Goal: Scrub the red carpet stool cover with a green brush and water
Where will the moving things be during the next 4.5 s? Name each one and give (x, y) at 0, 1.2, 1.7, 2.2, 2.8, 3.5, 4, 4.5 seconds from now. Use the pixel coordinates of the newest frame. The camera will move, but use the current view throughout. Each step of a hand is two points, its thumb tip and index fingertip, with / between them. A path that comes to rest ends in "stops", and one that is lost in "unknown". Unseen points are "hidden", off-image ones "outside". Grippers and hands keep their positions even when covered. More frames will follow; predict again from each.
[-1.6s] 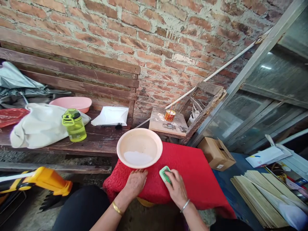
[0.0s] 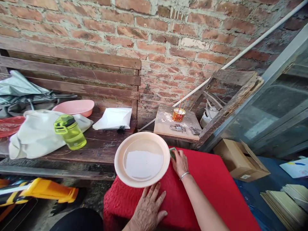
green scrub brush: (173, 153) (201, 172) (192, 184) (181, 201) (155, 195) (187, 188) (168, 192) hidden
left hand: (164, 211)/(166, 191) (162, 203)/(164, 190) (168, 205)/(166, 191) (138, 198)/(141, 199) (117, 171)/(124, 167) (135, 177)/(135, 172) (152, 190)/(149, 179) (148, 185)/(148, 178)
right hand: (171, 158)/(169, 152) (202, 175)/(199, 168) unknown

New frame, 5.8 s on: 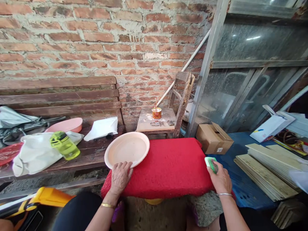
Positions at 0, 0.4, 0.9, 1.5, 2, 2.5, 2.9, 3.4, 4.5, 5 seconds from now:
green scrub brush: (211, 165) (160, 166) (211, 162) (189, 162) (176, 162) (178, 159) (176, 162) (191, 159) (162, 164) (198, 149)
left hand: (130, 167)/(132, 164) (130, 168)/(132, 165) (131, 168)/(132, 165) (128, 167)/(131, 166) (123, 169)/(126, 170) (124, 170)/(127, 169) (124, 169)/(128, 167) (148, 182)/(151, 174) (149, 177)/(152, 168) (151, 178)/(152, 169)
right hand: (208, 166)/(212, 162) (162, 170)/(160, 162) (209, 161)/(215, 159) (188, 163)/(190, 157) (175, 165)/(176, 158) (178, 162)/(180, 156) (176, 165)/(177, 158) (189, 159)/(192, 154) (164, 167)/(162, 160) (196, 150)/(198, 146)

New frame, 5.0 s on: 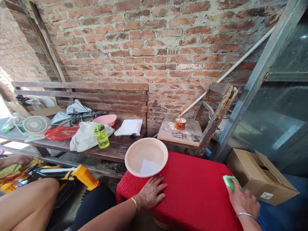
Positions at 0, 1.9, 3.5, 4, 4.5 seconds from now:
green scrub brush: (231, 183) hidden hidden hidden (247, 195)
left hand: (165, 197)/(167, 185) (162, 192)/(166, 186) stops

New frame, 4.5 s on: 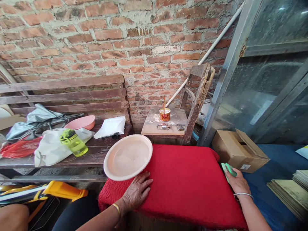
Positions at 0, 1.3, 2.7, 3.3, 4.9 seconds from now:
green scrub brush: (229, 171) (232, 186) (175, 197) (200, 186) hidden
right hand: (227, 168)/(232, 169) (228, 186)/(236, 181) (177, 206)/(177, 191) (198, 191)/(204, 180) unknown

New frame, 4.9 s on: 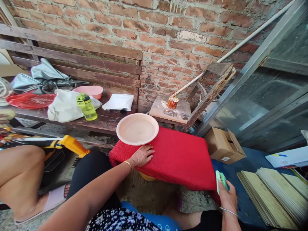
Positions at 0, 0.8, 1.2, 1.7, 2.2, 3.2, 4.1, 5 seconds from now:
green scrub brush: hidden (160, 156) (197, 157) (188, 148) (169, 153) (164, 146) (162, 141) (196, 152)

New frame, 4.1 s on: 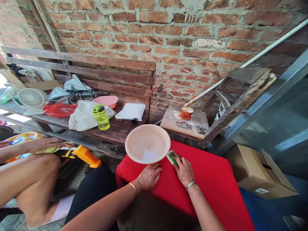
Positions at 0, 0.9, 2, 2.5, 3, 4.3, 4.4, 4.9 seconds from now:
green scrub brush: (174, 158) (219, 179) (216, 190) (215, 188) (215, 188) (185, 179) (212, 195) (168, 186)
left hand: (158, 174)/(163, 170) (158, 172)/(162, 169) (159, 172)/(164, 170) (159, 171)/(164, 170) (158, 171)/(163, 169) (153, 177)/(156, 177) (153, 177)/(157, 177) (154, 175)/(157, 174)
right hand: (176, 163)/(175, 158) (219, 183)/(225, 178) (214, 193)/(219, 186) (214, 193)/(218, 185) (213, 192)/(218, 185) (185, 187)/(188, 175) (209, 196)/(215, 186) (171, 195)/(170, 180)

